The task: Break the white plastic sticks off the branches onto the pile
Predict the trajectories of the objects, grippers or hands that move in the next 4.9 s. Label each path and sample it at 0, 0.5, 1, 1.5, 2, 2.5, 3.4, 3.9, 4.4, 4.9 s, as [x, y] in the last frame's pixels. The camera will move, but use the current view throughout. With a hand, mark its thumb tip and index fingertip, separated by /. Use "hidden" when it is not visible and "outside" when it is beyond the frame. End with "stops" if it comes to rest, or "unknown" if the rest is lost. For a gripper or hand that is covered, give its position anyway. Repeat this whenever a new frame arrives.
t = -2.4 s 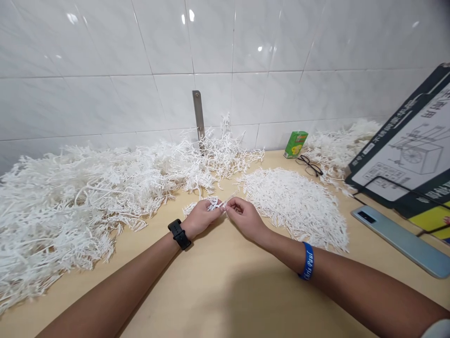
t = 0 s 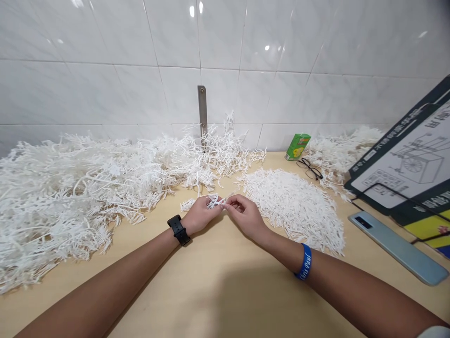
white plastic branch with sticks: [216, 202] [218, 203] [219, 203] [218, 203] [214, 198] [215, 200] [217, 199] [211, 194] stops
left hand: [226, 205]/[222, 211] [227, 205]/[221, 212] [227, 207]/[221, 213] [228, 207]/[223, 213] [225, 202]/[220, 207] [227, 203]/[218, 210] [227, 203]/[220, 210] [223, 196]/[214, 205] stops
right hand: [226, 205]/[226, 208] [227, 203]/[227, 209] [228, 204]/[230, 213] [230, 205]/[232, 214] [230, 203]/[231, 207] [228, 207]/[225, 206] [228, 203]/[229, 207] [254, 184]/[242, 189] [248, 190]/[238, 190] [235, 199]/[230, 201]

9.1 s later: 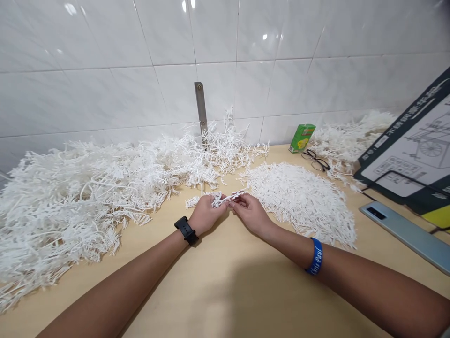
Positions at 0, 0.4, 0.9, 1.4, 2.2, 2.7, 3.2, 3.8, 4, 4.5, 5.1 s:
white plastic branch with sticks: [224, 199] [220, 198] [224, 199] [224, 198] [221, 199] [220, 199] [221, 200] [225, 200] [225, 200] [224, 198] [216, 194]
left hand: [230, 202]/[230, 206] [230, 201]/[228, 206] [231, 202]/[231, 207] [231, 202]/[227, 210] [230, 201]/[226, 204] [231, 201]/[227, 205] [230, 202]/[229, 210] [230, 204]/[229, 211] [230, 203]/[229, 209] [230, 202]/[230, 206] [226, 195]/[220, 203]
right hand: [230, 203]/[230, 203] [232, 203]/[230, 205] [230, 201]/[231, 200] [230, 203]/[233, 202] [228, 203]/[231, 208] [229, 204]/[231, 205] [229, 205]/[229, 213] [230, 200]/[232, 206] [229, 201]/[232, 204] [230, 202]/[234, 199] [234, 200]/[235, 195]

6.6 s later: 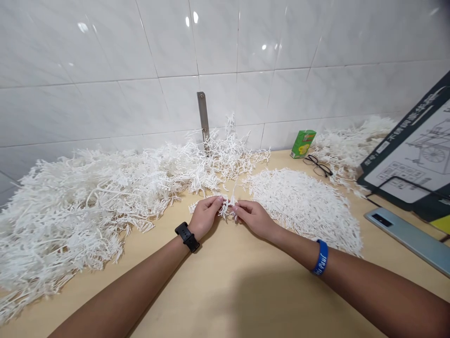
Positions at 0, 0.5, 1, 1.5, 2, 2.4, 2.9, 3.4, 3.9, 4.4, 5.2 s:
white plastic branch with sticks: [228, 207] [225, 209] [224, 210] [216, 230] [212, 245] [224, 213] [233, 206] [237, 212] [239, 214] [240, 215] [239, 208]
left hand: [224, 197]/[224, 210] [221, 197]/[223, 207] [223, 195]/[223, 207] [219, 191]/[220, 197] [231, 201]/[238, 199] [207, 185]/[220, 190] [227, 197]/[232, 204] [233, 205]/[240, 201] [230, 203]/[235, 201] [230, 208]/[235, 207] [230, 208]/[232, 208]
right hand: [232, 206]/[237, 219] [230, 215]/[240, 227] [231, 219]/[243, 226] [223, 238]/[234, 246] [222, 245]/[228, 254] [229, 214]/[226, 219] [237, 203]/[241, 213] [234, 206]/[236, 218] [235, 206]/[237, 219] [236, 207]/[239, 218] [235, 206]/[239, 211]

